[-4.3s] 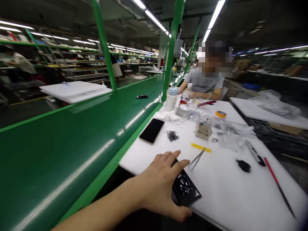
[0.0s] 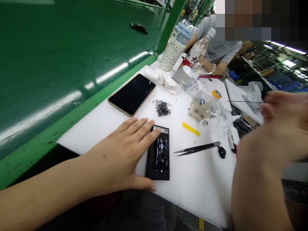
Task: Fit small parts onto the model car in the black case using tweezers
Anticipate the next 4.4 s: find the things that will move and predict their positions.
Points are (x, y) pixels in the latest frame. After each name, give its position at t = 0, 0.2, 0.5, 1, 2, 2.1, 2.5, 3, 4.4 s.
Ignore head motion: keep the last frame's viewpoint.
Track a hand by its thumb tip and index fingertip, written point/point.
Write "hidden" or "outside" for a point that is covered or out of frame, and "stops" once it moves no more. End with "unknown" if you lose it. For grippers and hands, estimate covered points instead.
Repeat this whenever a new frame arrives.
black metal tweezers: (198, 149) (198, 149) (198, 149) (198, 149) (198, 149) (198, 149) (198, 149) (195, 147) (235, 137)
thin applicator needle with black tip: hidden hidden (198, 164) (192, 158) (265, 95) (270, 91) (232, 93) (214, 101) (214, 101)
left hand: (154, 188)/(159, 132) (154, 190)/(161, 131) (155, 191)/(161, 133) (154, 192)/(160, 133) (154, 190)/(160, 133) (153, 189)/(160, 133) (153, 188)/(158, 131) (153, 185)/(158, 131) (151, 122)/(155, 129)

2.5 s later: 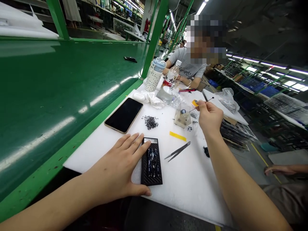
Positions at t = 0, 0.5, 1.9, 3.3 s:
black metal tweezers: (178, 151) (178, 151) (191, 138) (163, 174)
thin applicator needle with black tip: (201, 105) (188, 112) stops
left hand: (150, 195)/(150, 143) (150, 193)/(150, 143) (139, 136)/(144, 141) (138, 138)/(137, 150)
right hand: (199, 101)/(195, 104) (171, 159)/(171, 145) (164, 134)/(175, 136) (145, 160)/(142, 158)

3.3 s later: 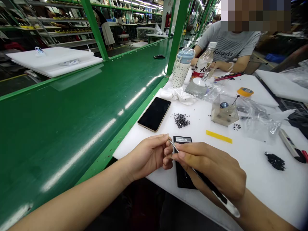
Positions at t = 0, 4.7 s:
left hand: (169, 135)/(169, 148) (193, 192)/(188, 141)

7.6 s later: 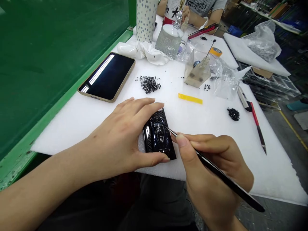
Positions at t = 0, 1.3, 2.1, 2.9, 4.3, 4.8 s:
black metal tweezers: (216, 169) hidden (185, 76) (184, 76) (190, 83) (192, 82)
left hand: (168, 157)/(166, 108) (162, 161)/(162, 112) (162, 153)/(159, 105) (155, 128)/(151, 98) (139, 113)/(132, 126) (139, 114)/(132, 126)

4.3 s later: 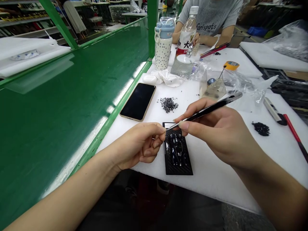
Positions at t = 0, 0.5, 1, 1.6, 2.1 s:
black metal tweezers: (205, 112) (206, 111) (205, 112) (258, 89) (237, 110)
left hand: (166, 131)/(162, 142) (165, 132)/(161, 141) (166, 132)/(162, 142) (164, 130)/(161, 139) (162, 130)/(163, 133)
right hand: (178, 123)/(185, 118) (179, 123)/(185, 118) (177, 124)/(185, 119) (211, 97)/(220, 96) (212, 109)/(219, 109)

